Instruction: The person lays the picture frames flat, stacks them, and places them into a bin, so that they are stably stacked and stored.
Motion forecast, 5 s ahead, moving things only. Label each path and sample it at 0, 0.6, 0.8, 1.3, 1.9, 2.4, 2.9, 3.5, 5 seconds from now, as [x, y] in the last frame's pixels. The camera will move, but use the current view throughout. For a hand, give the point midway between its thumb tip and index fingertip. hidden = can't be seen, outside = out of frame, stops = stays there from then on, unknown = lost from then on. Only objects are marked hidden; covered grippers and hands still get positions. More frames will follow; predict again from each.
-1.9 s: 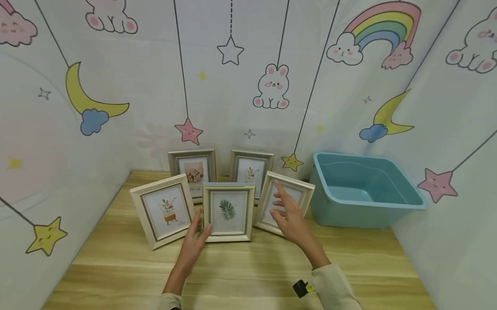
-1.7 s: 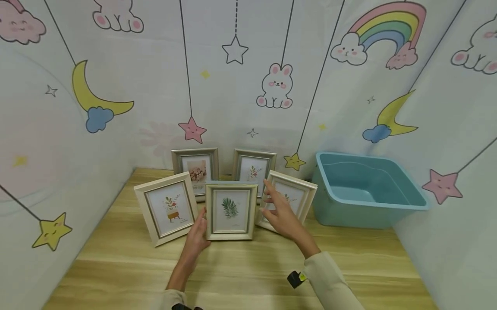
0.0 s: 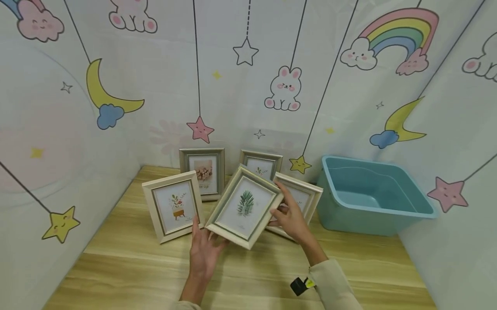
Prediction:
silver-green picture frame with palm leaf print: [245, 208] [246, 206] [246, 206] [245, 213] [248, 220] [251, 225] [252, 227] [252, 225] [255, 239]
left hand: [194, 219] [208, 224] [212, 226] [209, 226] [211, 223] [213, 224] [214, 225] [220, 218] [225, 223]
right hand: [268, 194] [273, 198] [274, 201] [273, 206] [275, 207] [275, 205] [275, 214] [275, 220] [277, 235]

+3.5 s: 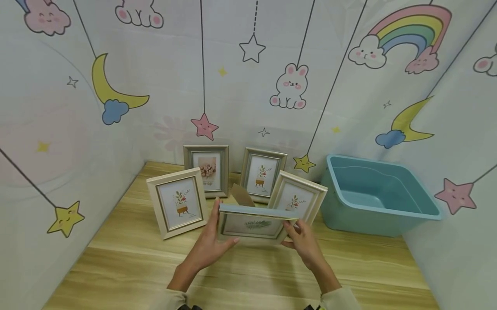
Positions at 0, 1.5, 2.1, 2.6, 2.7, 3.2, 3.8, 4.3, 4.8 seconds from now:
silver-green picture frame with palm leaf print: [256, 223] [259, 237] [263, 234] [264, 234] [262, 234] [255, 228] [253, 230] [252, 231] [250, 240]
left hand: [224, 215] [229, 221] [223, 228] [222, 233] [221, 231] [215, 222] [212, 216] stops
right hand: [279, 218] [281, 234] [286, 233] [286, 232] [285, 230] [286, 227] [285, 227] [282, 231] [280, 236]

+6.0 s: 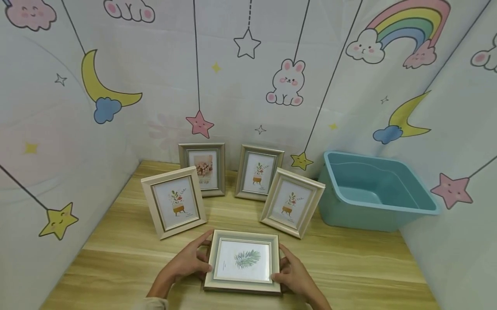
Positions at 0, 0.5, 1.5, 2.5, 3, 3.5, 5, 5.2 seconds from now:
left hand: [209, 246] [208, 248] [208, 250] [246, 212] [264, 203] [264, 205] [244, 209] [243, 211]
right hand: [270, 256] [270, 256] [269, 258] [313, 205] [313, 194] [310, 194] [319, 195] [317, 197]

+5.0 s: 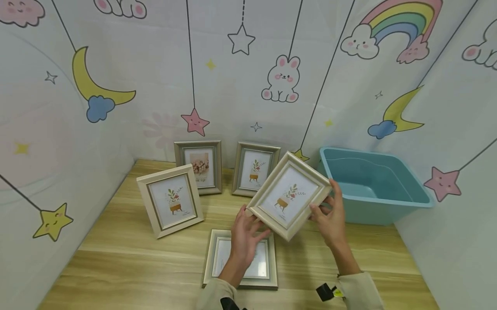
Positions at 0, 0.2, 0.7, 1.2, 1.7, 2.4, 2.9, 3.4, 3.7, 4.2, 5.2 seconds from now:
beige picture frame with potted plant print: [289, 196] [286, 196] [282, 198] [275, 203] [268, 211] [269, 222] [267, 225] [264, 225] [262, 228] [261, 232] [267, 226]
left hand: [241, 206] [240, 208] [245, 216] [234, 215] [227, 215] [227, 222] [225, 221] [230, 213] [230, 209] [232, 214] [226, 224]
right hand: [315, 191] [314, 193] [309, 199] [306, 207] [299, 213] [292, 208] [288, 216] [284, 222] [282, 228] [282, 231] [291, 228]

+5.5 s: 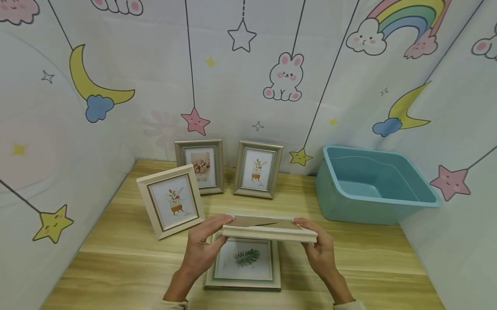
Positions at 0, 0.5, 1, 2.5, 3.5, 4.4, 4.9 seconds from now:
beige picture frame with potted plant print: [269, 228] [263, 222] [261, 223] [251, 243] [245, 254] stops
left hand: [227, 225] [222, 215] [218, 208] [215, 227] [210, 240] stops
right hand: [292, 227] [297, 225] [296, 224] [283, 236] [274, 245] [273, 248] [272, 249]

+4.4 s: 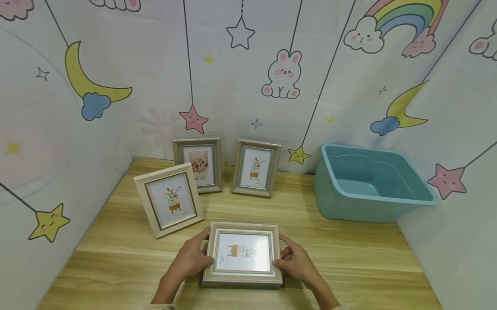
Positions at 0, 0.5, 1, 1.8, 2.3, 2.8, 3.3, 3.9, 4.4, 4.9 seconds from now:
cream gold-trimmed picture frame with potted plant print: [169, 200] [169, 200] [169, 200] [169, 200] [169, 200] [169, 200] [169, 201] [172, 202] [174, 184] [190, 186]
left hand: [206, 241] [206, 243] [208, 241] [157, 227] [154, 222] [155, 220] [156, 222] [152, 226] [136, 217] [155, 216]
right hand: [271, 247] [270, 248] [273, 232] [242, 194] [212, 184] [185, 177] [181, 175] [186, 177] [200, 167] [221, 174]

